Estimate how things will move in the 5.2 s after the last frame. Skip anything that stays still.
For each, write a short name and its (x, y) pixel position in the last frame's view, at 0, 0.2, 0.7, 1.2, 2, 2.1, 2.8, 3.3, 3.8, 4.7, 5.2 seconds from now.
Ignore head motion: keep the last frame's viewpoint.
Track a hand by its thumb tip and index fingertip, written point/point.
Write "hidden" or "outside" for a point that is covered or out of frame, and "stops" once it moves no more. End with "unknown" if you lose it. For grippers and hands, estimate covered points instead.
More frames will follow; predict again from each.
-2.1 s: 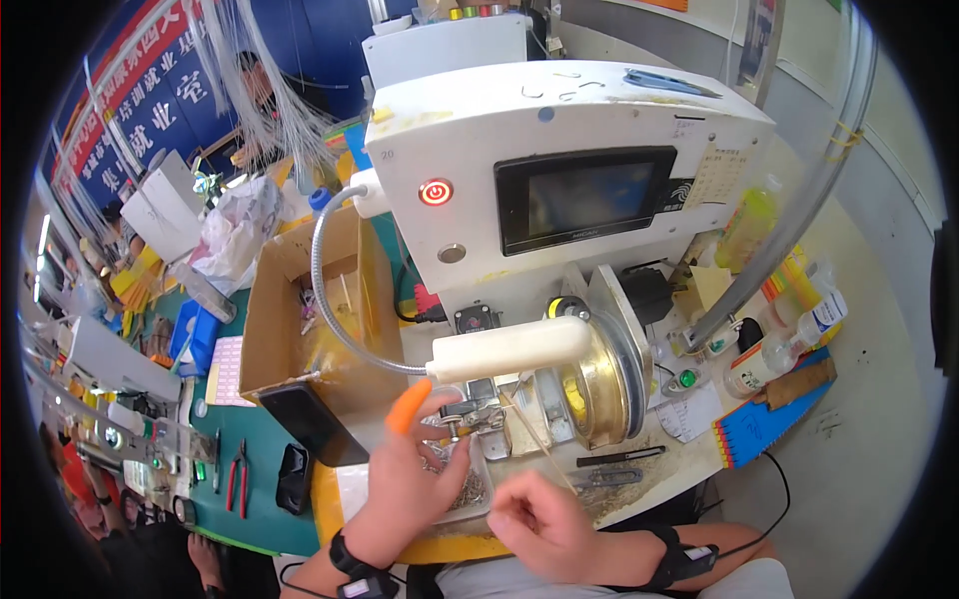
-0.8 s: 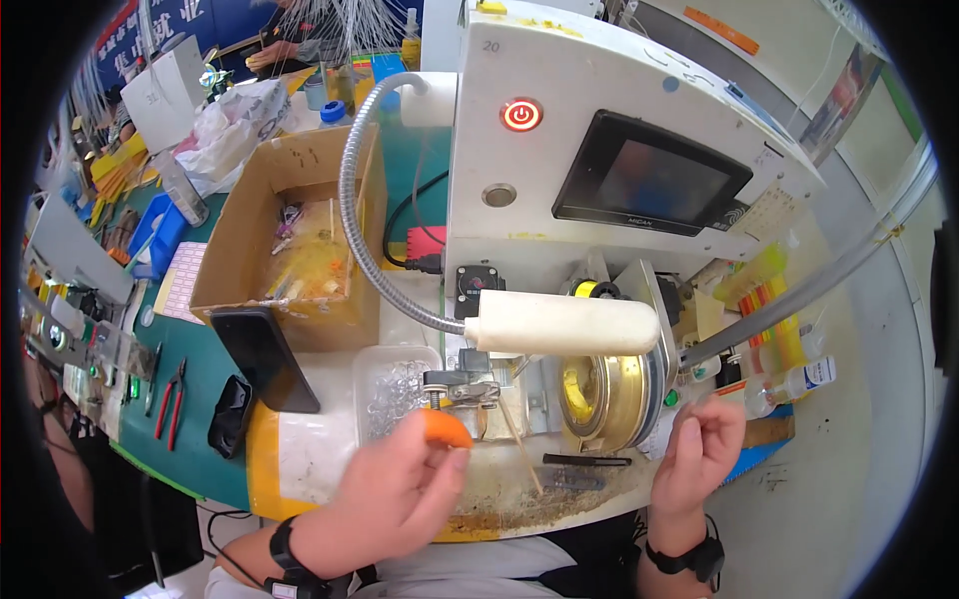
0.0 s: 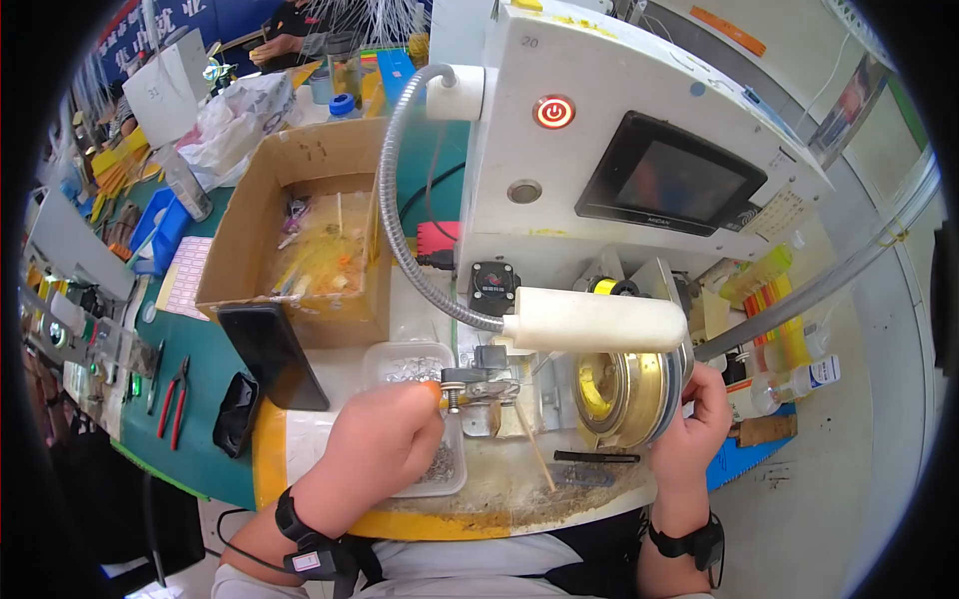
long wooden cotton swab: (533, 443) (533, 443) (533, 443) (533, 443) (533, 443) (533, 443) (533, 443) (533, 443) (533, 443) (533, 433) (589, 467)
left hand: (431, 414)/(431, 407) (424, 412)/(427, 405) (484, 419)/(489, 349) (447, 383)/(458, 367) (479, 531)/(498, 527) (476, 532)/(493, 527) (505, 362)/(508, 328) (495, 353)/(501, 314) (505, 428)/(516, 417) (481, 460)/(500, 451) (478, 452)/(498, 442)
right hand: (667, 380)/(674, 366) (676, 388)/(683, 375) (499, 537)/(505, 541) (498, 531)/(503, 532) (533, 402)/(512, 400) (527, 402)/(509, 401) (514, 393)/(512, 385) (514, 376)/(504, 359) (533, 452)/(527, 471) (522, 471)/(538, 438) (595, 505)/(607, 498)

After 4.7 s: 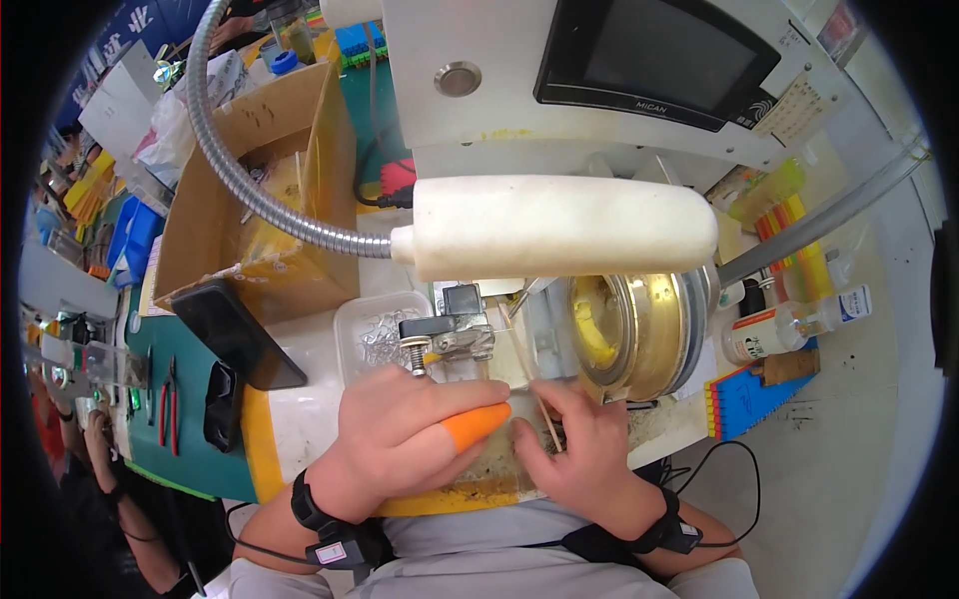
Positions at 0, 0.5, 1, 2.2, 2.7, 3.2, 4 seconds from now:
long wooden cotton swab: (532, 383) (596, 423) (599, 432) (524, 365) hidden hidden hidden
left hand: (471, 422)/(488, 413) (467, 413)/(487, 401) (465, 413)/(485, 402) (469, 420)/(483, 413) (490, 446)/(491, 439) (497, 455)/(509, 437) (484, 437)/(501, 416)
right hand: (525, 427)/(537, 388) (607, 468)/(620, 460) (636, 516)/(639, 495) (540, 420)/(526, 388) (575, 380)/(595, 361) (564, 363)/(569, 318) (564, 358)/(558, 326)

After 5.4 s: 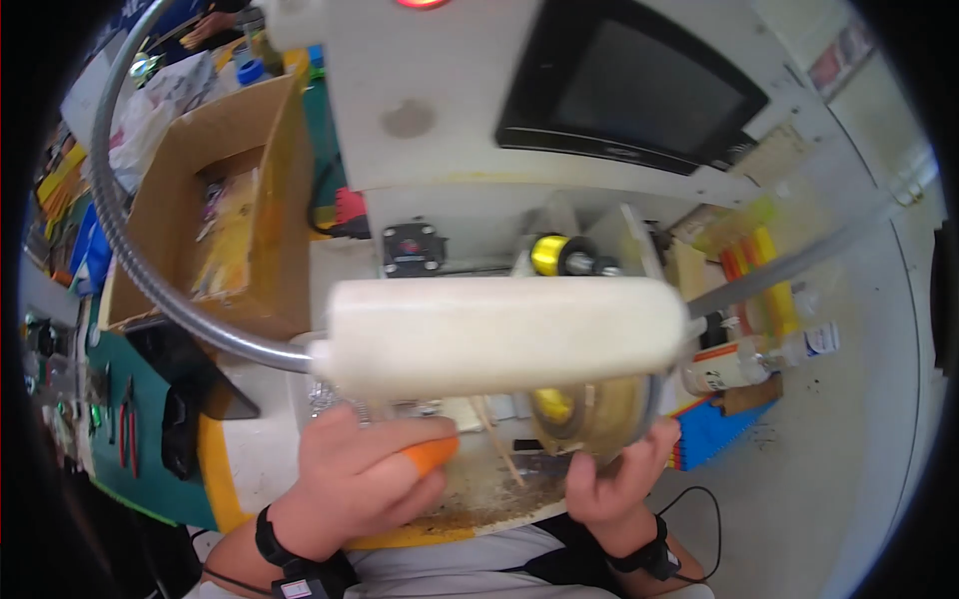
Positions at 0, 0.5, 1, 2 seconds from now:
left hand: (430, 464)/(441, 456) (422, 450)/(435, 446) (426, 451)/(440, 447) (311, 354)/(320, 348)
right hand: (571, 454)/(597, 418) (622, 418)/(662, 365) (607, 419)/(649, 366) (599, 418)/(635, 369)

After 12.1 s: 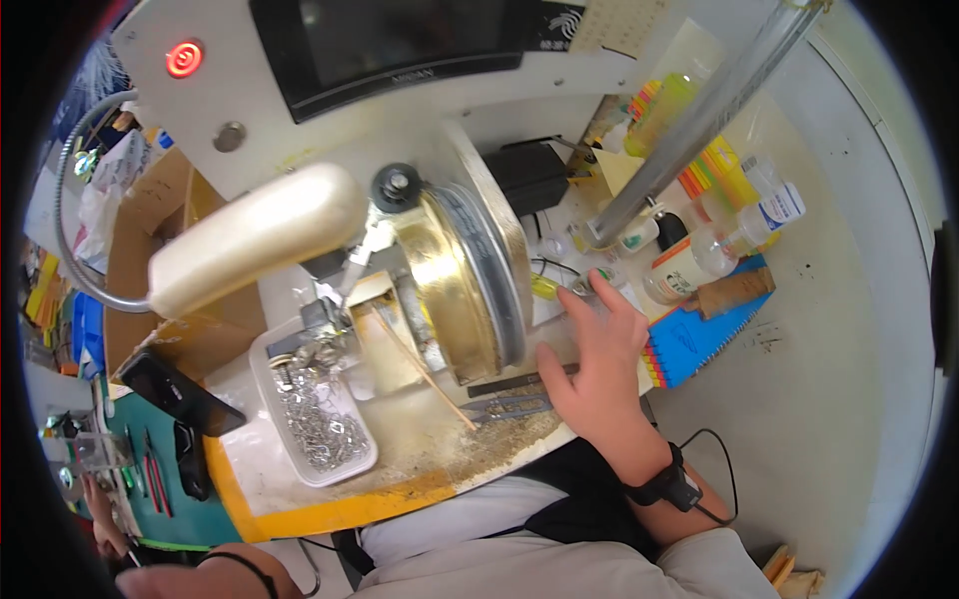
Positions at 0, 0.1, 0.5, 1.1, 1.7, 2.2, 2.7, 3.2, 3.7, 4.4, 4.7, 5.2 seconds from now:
dark metal thread snips: (506, 407) (506, 407) (506, 407) (548, 455) (396, 372) (377, 361) (372, 363) (453, 453) (503, 391) (528, 389) (528, 389) hidden
right hand: (548, 349)/(565, 295) (551, 349)/(567, 298) (526, 419)/(527, 404) (522, 462)/(524, 446) (387, 390)/(410, 360) (381, 381)/(398, 374) (380, 383)/(395, 378) (441, 454)/(453, 438) (501, 387)/(520, 369) (405, 500)/(394, 478) (342, 355)/(341, 345) (397, 301)/(390, 324)

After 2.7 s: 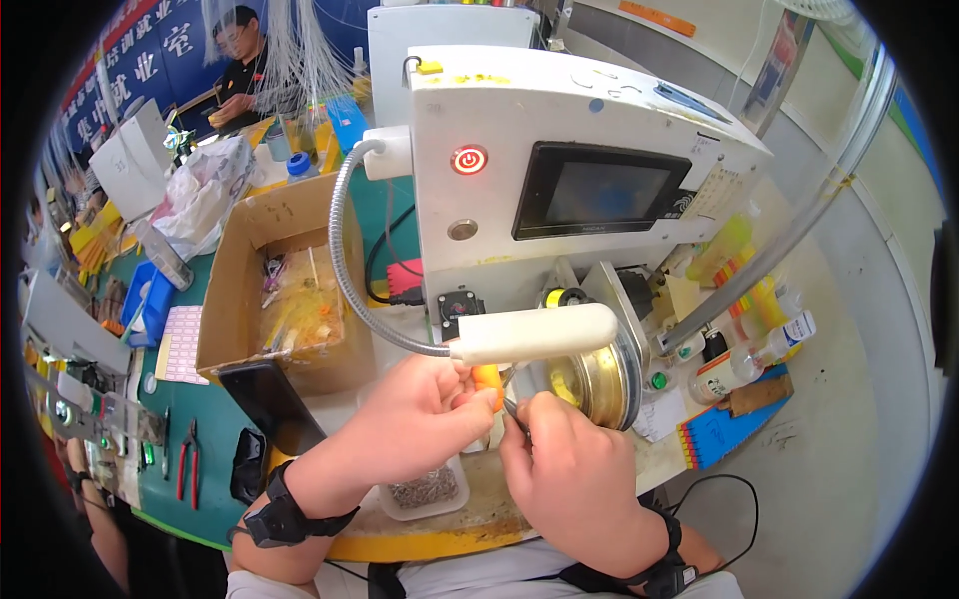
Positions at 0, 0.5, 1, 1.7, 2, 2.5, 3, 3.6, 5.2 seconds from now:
dark metal thread snips: (517, 416) (552, 492) (580, 457) (605, 455) (605, 455) hidden hidden hidden hidden
left hand: (501, 396)/(513, 393) (307, 262)/(318, 271) (295, 257)/(278, 212) (476, 429)/(483, 369) (462, 420)/(462, 367) (481, 414)/(490, 375) (529, 446)/(513, 423) (522, 443)/(517, 428) (516, 478)/(502, 487)
right hand: (514, 432)/(531, 430) (533, 497)/(554, 481) (575, 456)/(593, 443) (511, 524)/(508, 506) (481, 408)/(477, 401) (529, 376)/(518, 392) (559, 412)/(545, 406) (547, 420)/(537, 416) (561, 456)/(555, 449)

